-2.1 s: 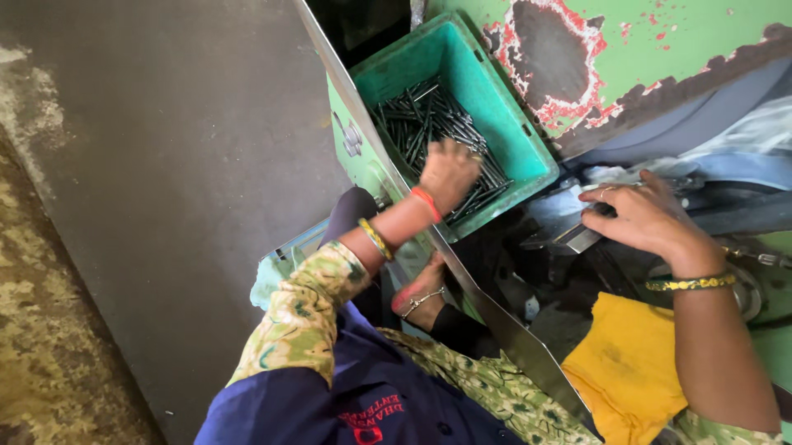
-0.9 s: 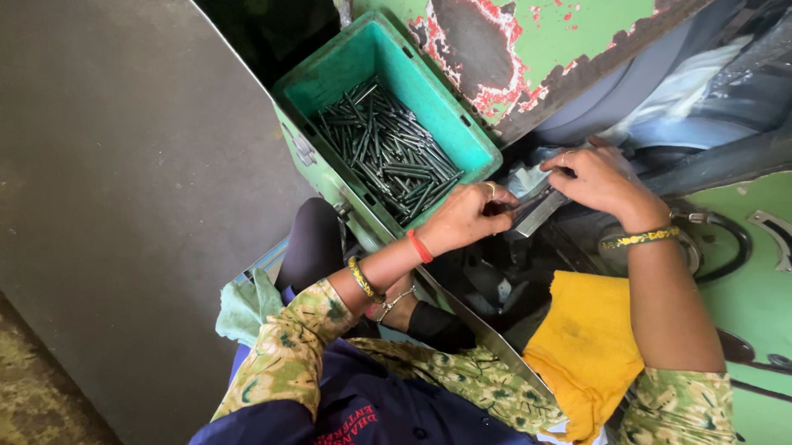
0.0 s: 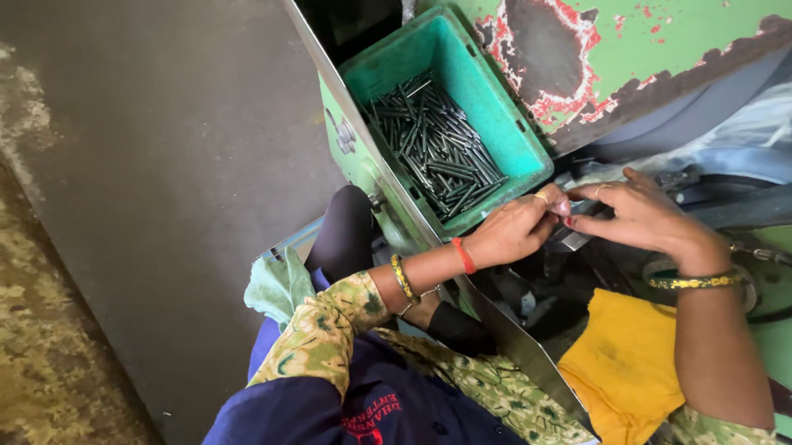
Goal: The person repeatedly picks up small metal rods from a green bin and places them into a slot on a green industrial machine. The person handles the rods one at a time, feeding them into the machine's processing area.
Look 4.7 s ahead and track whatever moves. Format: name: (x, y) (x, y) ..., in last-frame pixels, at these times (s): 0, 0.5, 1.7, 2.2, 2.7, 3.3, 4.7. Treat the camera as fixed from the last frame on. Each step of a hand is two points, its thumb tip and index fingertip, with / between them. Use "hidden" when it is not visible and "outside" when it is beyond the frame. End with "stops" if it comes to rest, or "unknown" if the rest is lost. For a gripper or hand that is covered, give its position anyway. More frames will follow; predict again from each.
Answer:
left hand: (554, 221)/(563, 203) (453, 163)/(454, 159) (556, 235)/(568, 217) (554, 232)/(557, 207) (464, 156)/(477, 142) (441, 171)/(443, 169) (552, 222)/(574, 194)
right hand: (573, 226)/(572, 192) (577, 214)/(579, 190) (603, 185)/(593, 180) (587, 206)/(585, 186) (585, 215)/(586, 198) (594, 202)/(596, 189) (565, 230)/(568, 206)

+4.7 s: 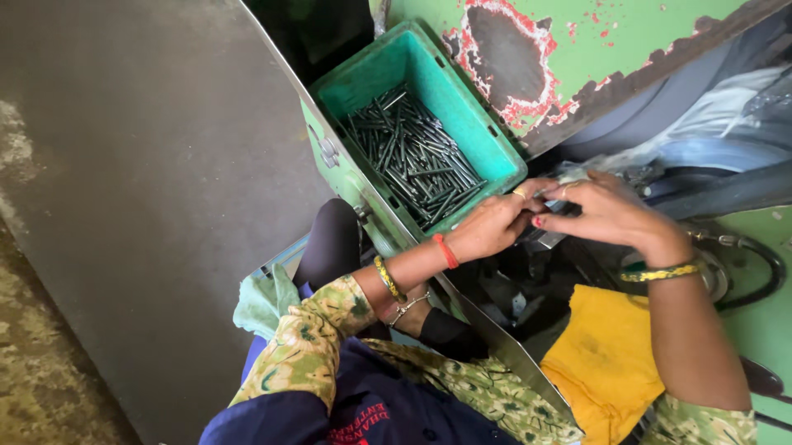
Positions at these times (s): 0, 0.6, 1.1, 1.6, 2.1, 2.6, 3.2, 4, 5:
left hand: (532, 218)/(549, 190) (451, 167)/(449, 168) (461, 190)/(478, 167) (449, 210)/(457, 186) (466, 215)/(465, 189) (473, 216)/(470, 198) (449, 214)/(446, 198) (509, 241)/(515, 224) (436, 196)/(440, 189)
right hand: (546, 225)/(547, 202) (567, 204)/(564, 195) (575, 197)/(565, 191) (585, 191)/(568, 186) (597, 188)/(584, 175) (589, 188)/(575, 177) (587, 191)/(570, 183) (544, 193)/(526, 178) (543, 229)/(566, 214)

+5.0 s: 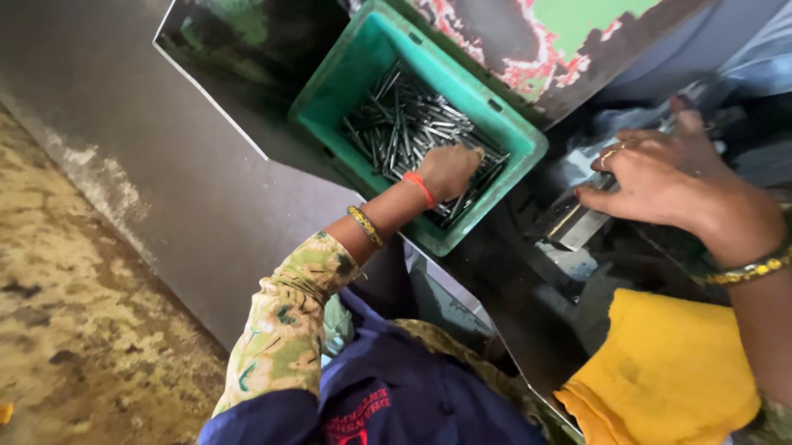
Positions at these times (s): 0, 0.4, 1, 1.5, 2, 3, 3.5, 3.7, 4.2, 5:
small metal rod: hidden hidden (571, 197) (589, 205) hidden hidden hidden hidden hidden hidden
small metal rod: hidden hidden hidden hidden hidden (552, 192) (571, 216) hidden hidden hidden
left hand: (464, 173)/(468, 164) (465, 182)/(469, 161) (553, 206)/(561, 189) (569, 231)/(581, 213) (462, 179)/(470, 175) (528, 201)/(531, 189) (543, 226)/(559, 187) (535, 215)/(562, 186) (448, 163)/(450, 161) (514, 205)/(518, 179)
right hand: (584, 201)/(618, 176) (597, 190)/(601, 165) (608, 173)/(601, 162) (614, 178)/(609, 154) (577, 222)/(593, 174) (601, 180)/(591, 168) (587, 197)/(583, 164) (563, 238)/(579, 209) (588, 193)/(612, 174) (602, 178)/(611, 179)

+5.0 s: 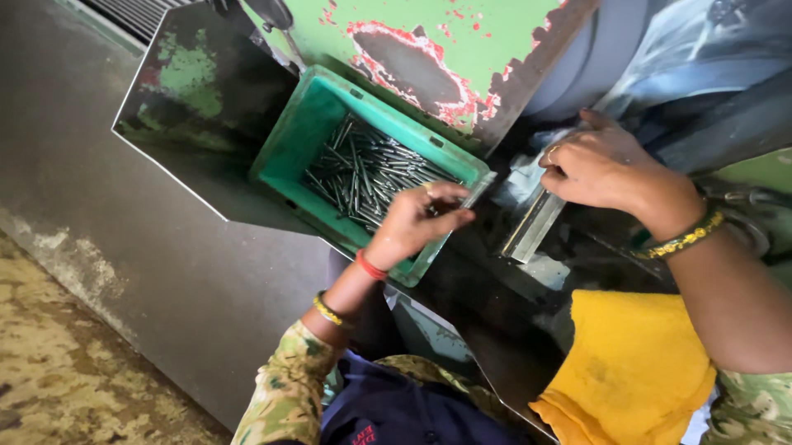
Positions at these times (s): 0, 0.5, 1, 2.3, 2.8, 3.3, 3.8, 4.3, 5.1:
small metal rod: (478, 190) (526, 214) hidden hidden hidden hidden hidden hidden hidden
small metal rod: hidden hidden hidden (471, 216) (529, 219) hidden hidden hidden hidden
left hand: (470, 221)/(469, 196) (505, 247)/(522, 211) (514, 221)/(518, 192) (465, 199)/(462, 185) (516, 243)/(522, 209) (508, 232)/(505, 220) (392, 194)/(393, 195) (387, 200)/(388, 202) (508, 231)/(499, 221)
right hand: (549, 180)/(559, 178) (557, 165)/(548, 163) (544, 233)/(550, 194) (547, 192)/(544, 178) (558, 176)/(552, 174) (533, 248)/(540, 211) (546, 207)/(548, 178) (555, 195)/(556, 170) (558, 172)/(548, 169)

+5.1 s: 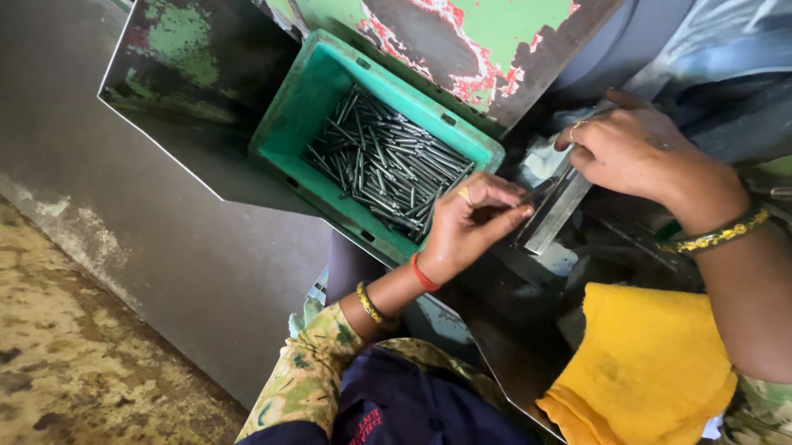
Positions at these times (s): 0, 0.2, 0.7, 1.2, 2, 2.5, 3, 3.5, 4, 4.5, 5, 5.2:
small metal rod: (537, 193) (537, 197) (549, 209) hidden hidden hidden hidden hidden hidden hidden hidden hidden
small metal rod: hidden hidden hidden hidden hidden (511, 187) (549, 205) hidden hidden hidden hidden hidden
small metal rod: hidden hidden hidden hidden hidden hidden hidden hidden hidden (445, 182) (546, 201) (562, 208)
left hand: (524, 214)/(515, 203) (523, 221)/(518, 212) (531, 225)/(533, 186) (489, 190)/(490, 162) (412, 194)/(410, 197) (492, 193)/(496, 176) (524, 236)/(540, 212) (465, 200)/(467, 183) (426, 202)/(428, 196) (419, 194)/(432, 182) (522, 221)/(535, 200) (541, 236)/(551, 210)
right hand: (579, 151)/(566, 147) (582, 148)/(567, 145) (577, 160)/(564, 140) (566, 193)/(569, 164) (581, 173)/(580, 148) (585, 162)/(574, 151) (585, 152)/(566, 146) (537, 220)/(564, 195) (560, 195)/(575, 163) (569, 184)/(571, 161) (586, 154)/(577, 150) (591, 151)/(579, 150)

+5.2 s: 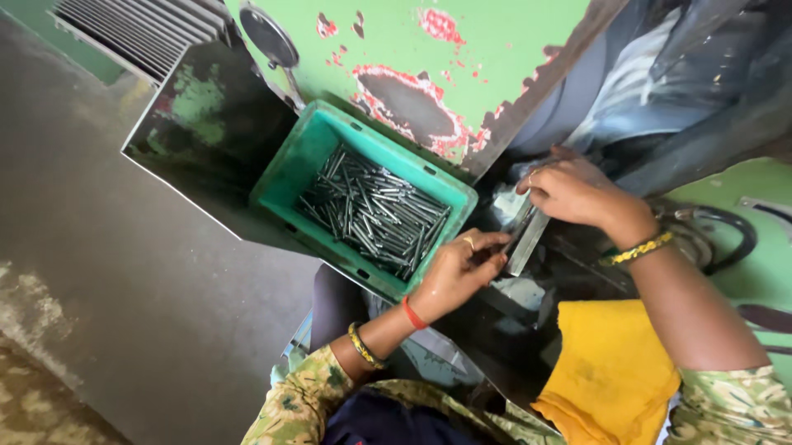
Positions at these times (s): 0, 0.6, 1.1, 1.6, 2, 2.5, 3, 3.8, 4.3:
small metal rod: hidden hidden hidden hidden (465, 214) (509, 217) (509, 217) hidden hidden
left hand: (501, 259)/(506, 238) (492, 244)/(489, 209) (407, 253)/(404, 239) (405, 242)/(401, 241) (444, 238)/(455, 215) (497, 240)/(502, 219) (492, 255)/(506, 228) (415, 217)/(420, 209) (423, 229)/(427, 224)
right hand: (533, 193)/(524, 194) (504, 246)/(504, 211) (517, 229)/(528, 203) (525, 210)/(526, 195) (527, 191)/(531, 179) (539, 172)/(532, 161) (535, 179)/(522, 172) (528, 215)/(525, 185) (542, 204)/(535, 179)

